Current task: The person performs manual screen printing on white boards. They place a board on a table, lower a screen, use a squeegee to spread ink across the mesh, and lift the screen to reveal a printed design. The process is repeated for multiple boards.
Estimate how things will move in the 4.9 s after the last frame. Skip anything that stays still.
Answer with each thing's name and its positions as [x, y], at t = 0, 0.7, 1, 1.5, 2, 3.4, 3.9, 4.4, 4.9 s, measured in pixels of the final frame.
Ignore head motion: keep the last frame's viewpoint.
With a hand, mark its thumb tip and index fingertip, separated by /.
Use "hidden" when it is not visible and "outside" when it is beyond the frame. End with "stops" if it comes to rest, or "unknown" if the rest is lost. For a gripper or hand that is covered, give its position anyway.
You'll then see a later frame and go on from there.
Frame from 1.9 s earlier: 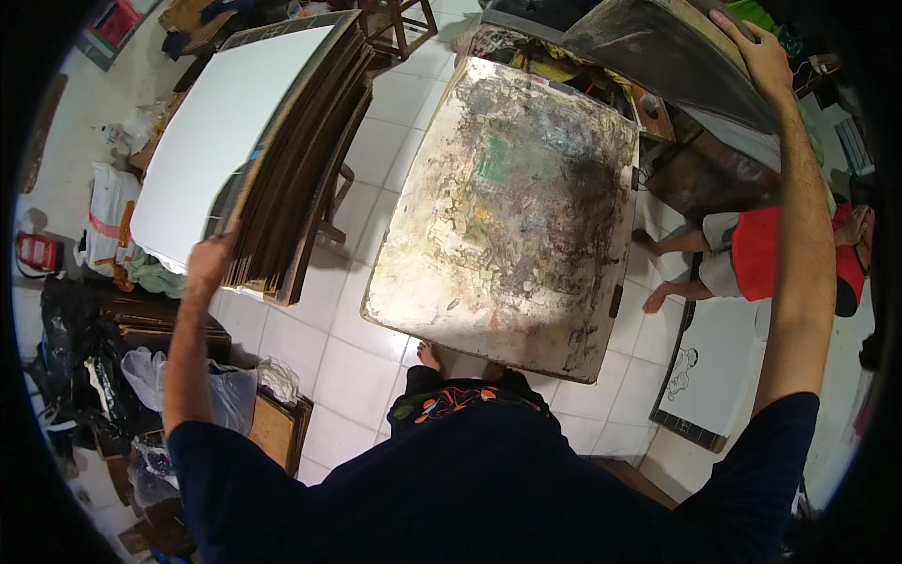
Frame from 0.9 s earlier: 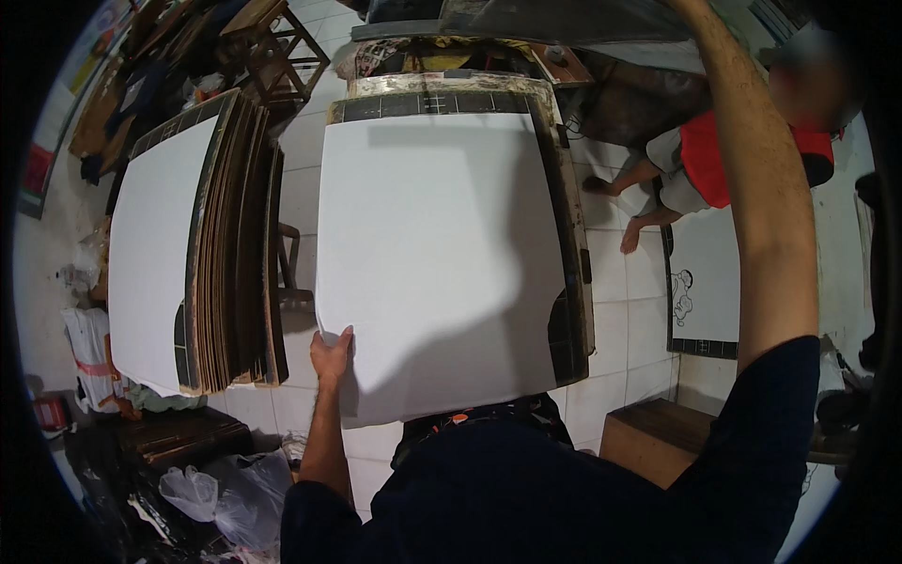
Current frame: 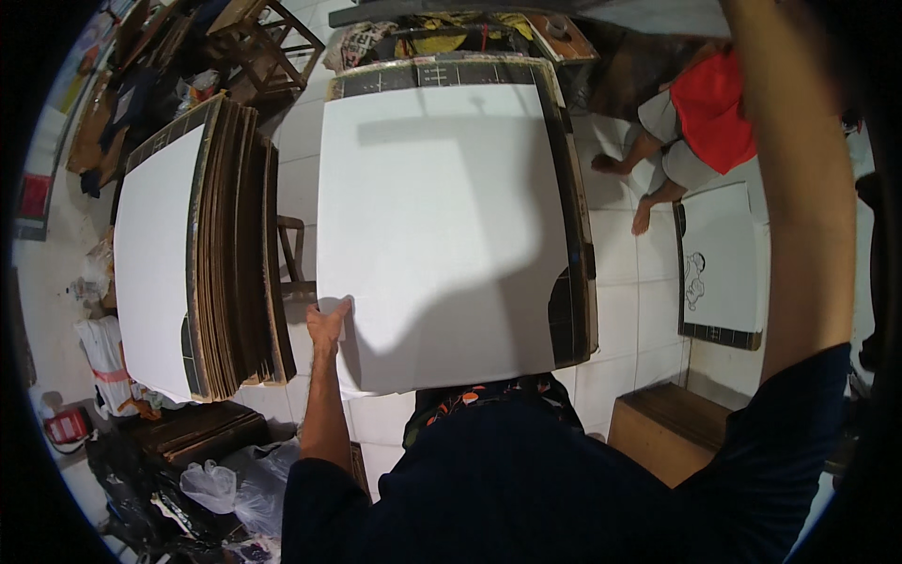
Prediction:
hinged wooden printing screen: hidden [551, 175] [540, 176] [540, 176] [540, 176] [547, 180] [541, 177] [544, 176] [582, 119]
ink-stained wooden squeegee: hidden [531, 239] [526, 225] [512, 136] [509, 129] [532, 225] [509, 113] [528, 223] [559, 104]
left hand: [346, 302]/[322, 304] [444, 265]/[474, 265] [478, 288]/[442, 251] [481, 301]/[438, 257] [481, 307]/[437, 261] [468, 283]/[435, 240] [467, 295]/[439, 252] [464, 292]/[441, 249] [494, 180]/[411, 104]
right hand: outside [511, 250]/[529, 230] [516, 233]/[523, 215] [506, 144]/[512, 134] [512, 139]/[505, 125] [527, 232]/[527, 216] [508, 122]/[507, 109] [534, 237]/[529, 222] [554, 123]/[603, 83]

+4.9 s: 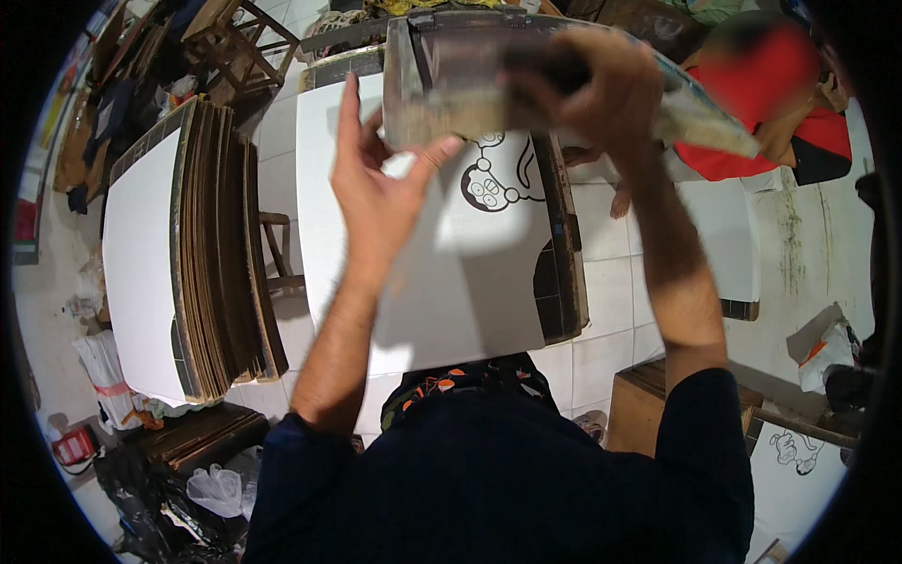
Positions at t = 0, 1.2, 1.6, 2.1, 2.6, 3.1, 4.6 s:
hinged wooden printing screen: [550, 85] outside outside outside outside outside [518, 147]
ink-stained wooden squeegee: [514, 63] hidden hidden outside outside outside [504, 197]
white-covered board with dark edges: [147, 254] [149, 265] [150, 265] [251, 275] [316, 250] [433, 212] [421, 209]
left hand: [453, 146]/[365, 80] [205, 387]/[193, 377] [197, 385]/[187, 354] [212, 418]/[215, 426] [261, 397]/[273, 411] [342, 328]/[315, 332] [462, 266]/[417, 235]
right hand: [510, 82]/[560, 39] outside outside outside outside outside [495, 208]/[498, 191]

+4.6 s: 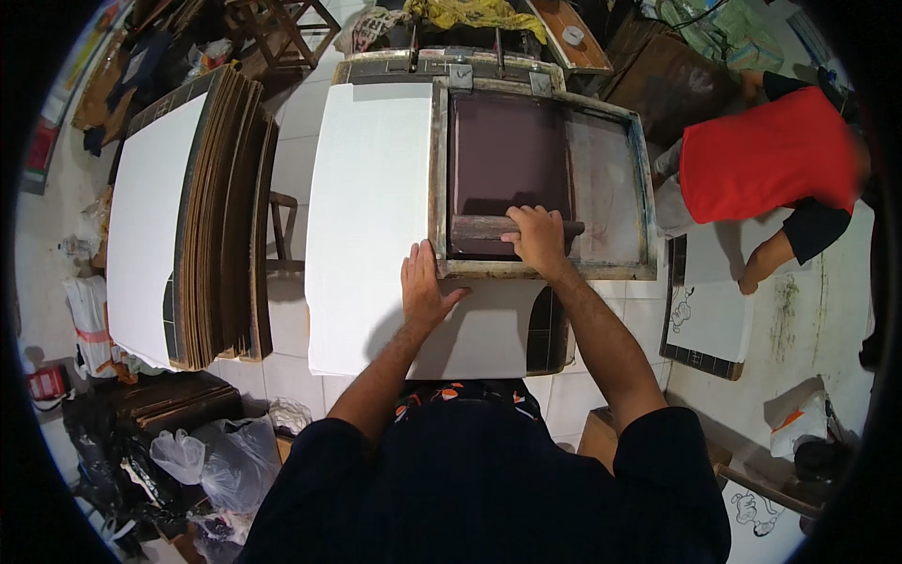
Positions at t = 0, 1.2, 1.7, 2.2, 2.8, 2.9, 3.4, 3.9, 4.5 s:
hinged wooden printing screen: [540, 180] [540, 180] [540, 180] [543, 186] [538, 180] [536, 179] [541, 181] [589, 117] [655, 27]
ink-stained wooden squeegee: [516, 227] [506, 102] [512, 261] [520, 236] [513, 126] [507, 94] [516, 258] [567, 98] hidden
left hand: [462, 287]/[424, 248] [458, 306]/[420, 256] [459, 289]/[424, 246] [447, 284]/[418, 239] [445, 292]/[419, 248] [444, 293]/[419, 251] [447, 287]/[427, 244] [440, 177]/[382, 105] [193, 354]/[185, 342]
right hand: [504, 237]/[510, 221] [506, 110]/[505, 97] [515, 271]/[511, 250] [517, 238]/[516, 227] [508, 137]/[510, 118] [505, 104]/[508, 87] [520, 264]/[516, 246] [552, 117]/[609, 83] outside

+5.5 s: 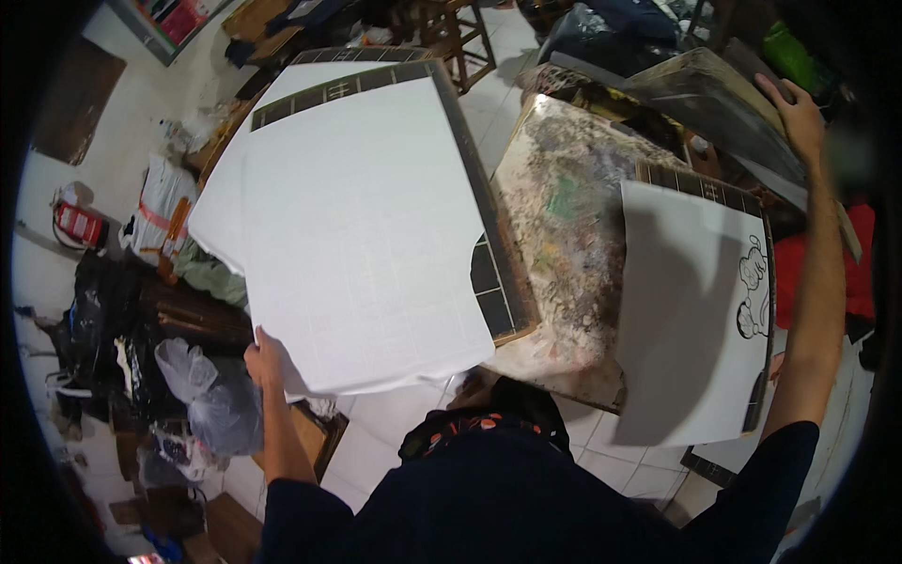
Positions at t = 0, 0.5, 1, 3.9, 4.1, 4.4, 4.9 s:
hinged wooden printing screen: [726, 120] [741, 122] [739, 123] hidden [746, 149] [705, 230] [655, 263]
ink-stained wooden squeegee: [761, 73] [772, 85] hidden hidden hidden [712, 241] [631, 297]
white-covered board with dark edges: [374, 233] [493, 253] [561, 268] [569, 258] stops
left hand: [263, 327]/[263, 348] [363, 308]/[348, 320] [443, 313]/[406, 306] [657, 311]/[663, 282] [677, 254]/[675, 222] [607, 232]/[627, 234] [569, 329]/[547, 288]
right hand: [761, 82]/[783, 80] [757, 79]/[777, 101] [756, 56]/[775, 73] unknown

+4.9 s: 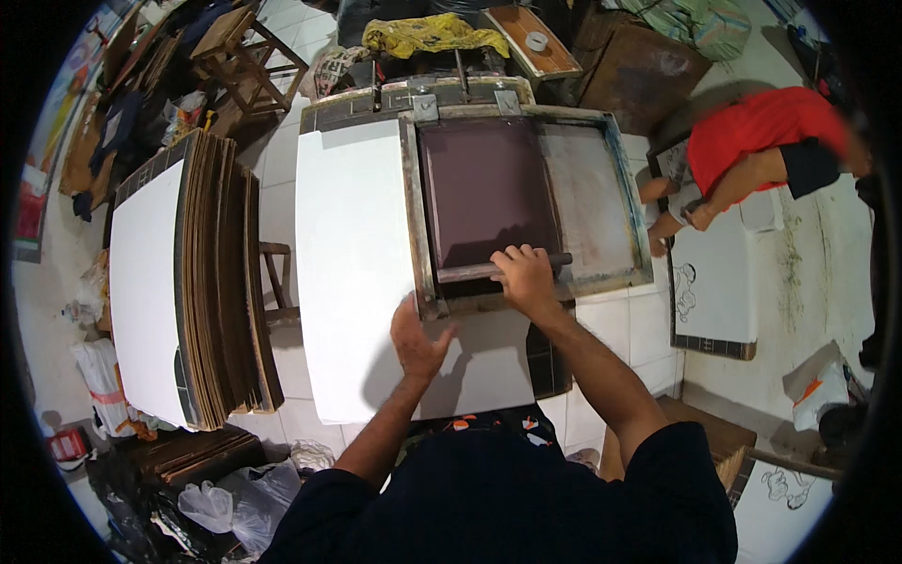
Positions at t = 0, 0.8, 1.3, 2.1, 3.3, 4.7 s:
ink-stained wooden squeegee: [505, 266] [486, 194] [489, 158] [524, 239] [479, 130] [509, 254]
left hand: [456, 327]/[413, 299] [452, 339]/[406, 300] [444, 347]/[400, 306] [442, 336]/[402, 297] [458, 342]/[412, 301] [443, 326]/[408, 286]
right hand: [497, 272]/[496, 259] [487, 194]/[476, 183] [487, 165]/[478, 154] [520, 237]/[518, 229] [477, 138]/[474, 126] [506, 261]/[503, 243]

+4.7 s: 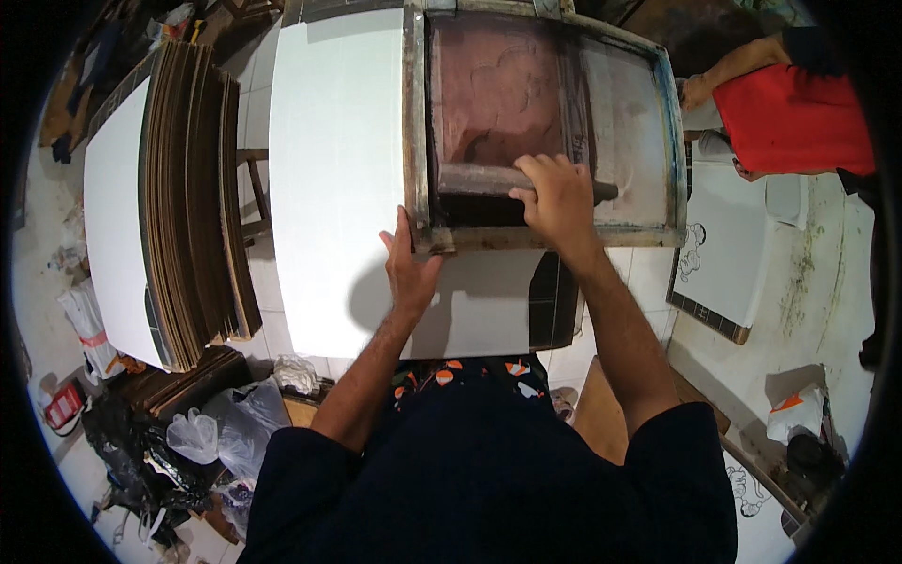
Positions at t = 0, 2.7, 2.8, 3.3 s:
hinged wooden printing screen: [543, 127] hidden hidden outside
white-covered board with dark edges: [120, 211] [122, 254] [136, 257] [233, 237]
left hand: [435, 254]/[397, 206] [191, 324]/[178, 284] [224, 326]/[209, 293] [190, 375]/[196, 389]

